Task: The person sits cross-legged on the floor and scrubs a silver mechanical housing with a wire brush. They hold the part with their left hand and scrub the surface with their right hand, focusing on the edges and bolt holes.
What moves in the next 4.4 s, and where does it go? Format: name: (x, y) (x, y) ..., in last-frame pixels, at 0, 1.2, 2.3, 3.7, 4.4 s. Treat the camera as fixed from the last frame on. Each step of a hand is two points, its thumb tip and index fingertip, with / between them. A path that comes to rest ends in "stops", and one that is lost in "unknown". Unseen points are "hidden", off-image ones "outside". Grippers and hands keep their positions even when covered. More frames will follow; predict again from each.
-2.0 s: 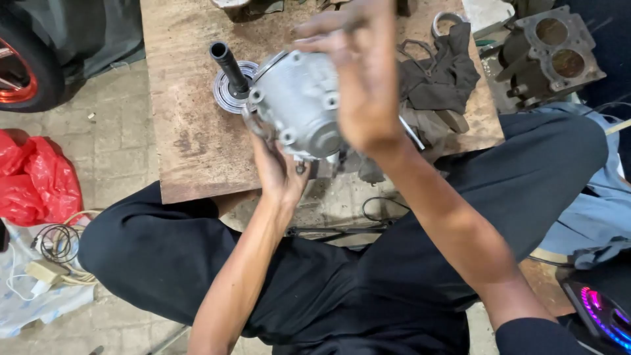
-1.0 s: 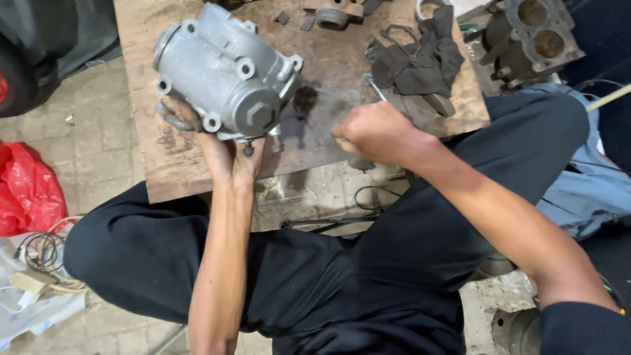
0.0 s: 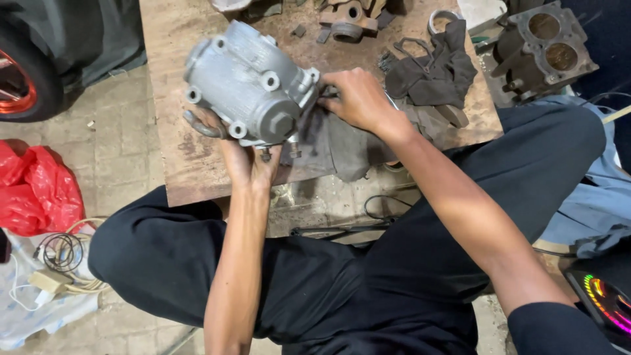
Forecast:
silver mechanical housing: (250, 89) (323, 98) (335, 104) stops
flat grey rag: (345, 143) (326, 168) stops
small abrasive scrubbing brush: hidden hidden (410, 139) (358, 147) (358, 146)
left hand: (215, 98)/(250, 94) (307, 125)/(296, 116) (266, 117)/(265, 127) (309, 107)/(314, 80) (312, 105)/(316, 78)
right hand: (333, 115)/(332, 99) (365, 82)/(358, 78) (406, 141)/(416, 126) (366, 150)/(357, 144) (361, 148)/(361, 145)

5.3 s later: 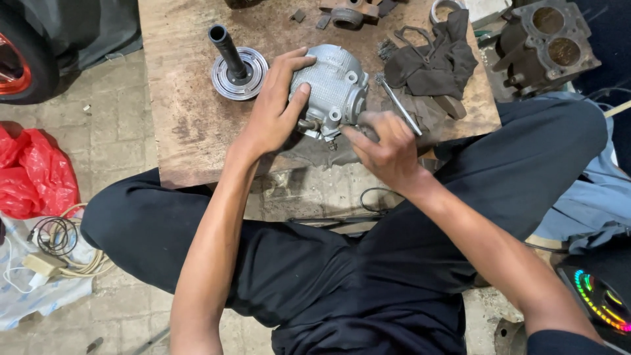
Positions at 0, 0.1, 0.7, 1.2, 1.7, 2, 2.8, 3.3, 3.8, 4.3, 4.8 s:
small abrasive scrubbing brush: (359, 131) (358, 131) (351, 130) (349, 131) (346, 131) (350, 130) (353, 128) (352, 130) (362, 136) (357, 132) (352, 134)
right hand: (355, 133)/(346, 127) (356, 135)/(346, 127) (355, 133)/(348, 128) (356, 133)/(348, 128) (354, 134)/(346, 127) (361, 132)/(353, 126) (361, 133)/(356, 124) (359, 134)/(354, 127) (365, 140)/(361, 132) (360, 135)/(360, 124) (347, 133)/(354, 131)

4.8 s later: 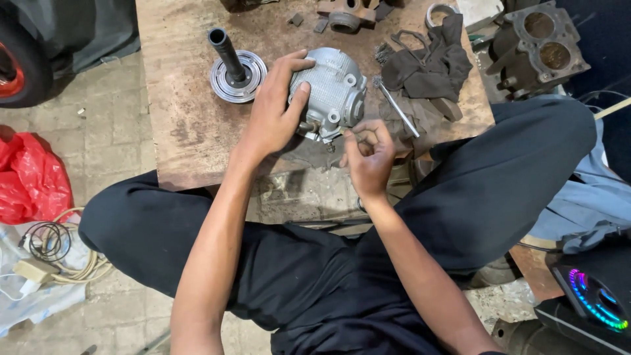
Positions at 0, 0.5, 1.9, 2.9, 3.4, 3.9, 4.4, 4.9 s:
small abrasive scrubbing brush: (351, 137) (345, 143) (343, 134) (345, 132) (335, 140) (347, 138) (347, 134) (345, 131)
right hand: (346, 136)/(353, 133) (344, 146)/(341, 135) (344, 141)/(343, 130) (349, 132)/(346, 128) (337, 141)/(331, 138) (348, 137)/(344, 131) (349, 132)/(347, 133) (347, 134)/(343, 129)

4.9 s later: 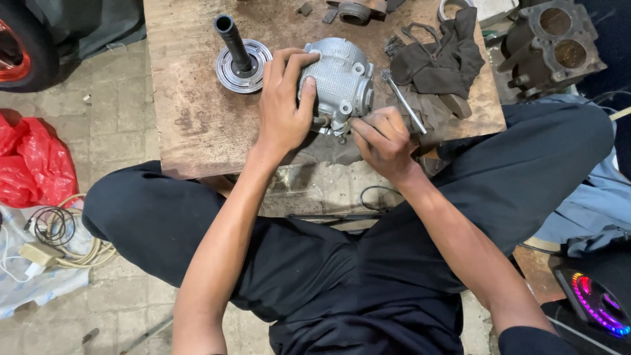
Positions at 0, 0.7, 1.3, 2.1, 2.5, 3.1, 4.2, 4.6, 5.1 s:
small abrasive scrubbing brush: (353, 125) (355, 128) (362, 122) (360, 122) (360, 119) (354, 127) (346, 129) (367, 125) (358, 130)
right hand: (355, 128)/(351, 123) (355, 130)/(352, 124) (368, 125)/(360, 118) (362, 121)/(359, 120) (364, 121)/(360, 114) (354, 129)/(352, 123) (343, 129)/(342, 124) (374, 127)/(372, 115) (364, 127)/(374, 119)

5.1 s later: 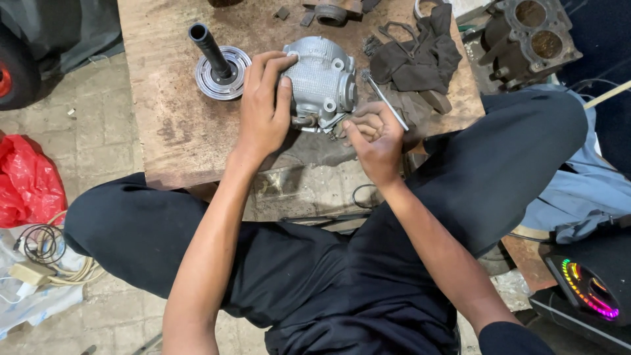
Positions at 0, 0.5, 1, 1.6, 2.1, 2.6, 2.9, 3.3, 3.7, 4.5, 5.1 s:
right hand: (347, 126)/(356, 118) (336, 129)/(346, 124) (337, 123)/(338, 119) (339, 127)/(341, 118) (334, 129)/(337, 119) (340, 126)/(334, 120) (338, 127)/(334, 121) (338, 125)/(333, 120) (335, 126)/(333, 119) (339, 122)/(336, 115) (333, 127)/(330, 119)

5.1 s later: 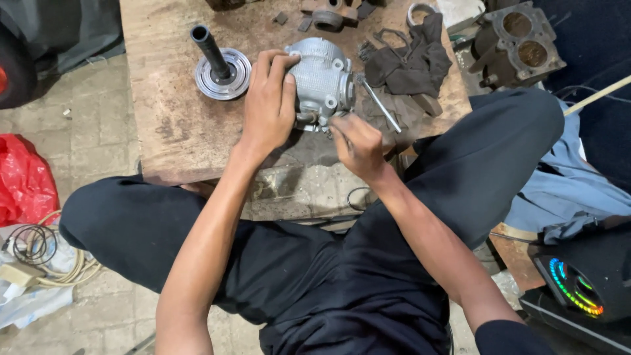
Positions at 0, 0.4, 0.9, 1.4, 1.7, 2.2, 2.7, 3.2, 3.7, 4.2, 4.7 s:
small abrasive scrubbing brush: (337, 127) (340, 126) (342, 123) (336, 128) (340, 130) (374, 114) (349, 124) (338, 132) stops
left hand: (291, 78)/(296, 59) (293, 77)/(298, 58) (291, 77)/(298, 58) (292, 77)/(299, 58) (292, 76)/(298, 58) (302, 73)/(300, 56) (328, 85)/(304, 34) (309, 75)/(289, 32) (326, 86)/(300, 39) stops
right hand: (333, 128)/(331, 121) (336, 126)/(334, 117) (339, 120)/(337, 114) (332, 128)/(332, 124) (333, 127)/(330, 122) (383, 113)/(371, 102) (352, 126)/(351, 119) (338, 141)/(339, 123) (336, 132)/(335, 122) stops

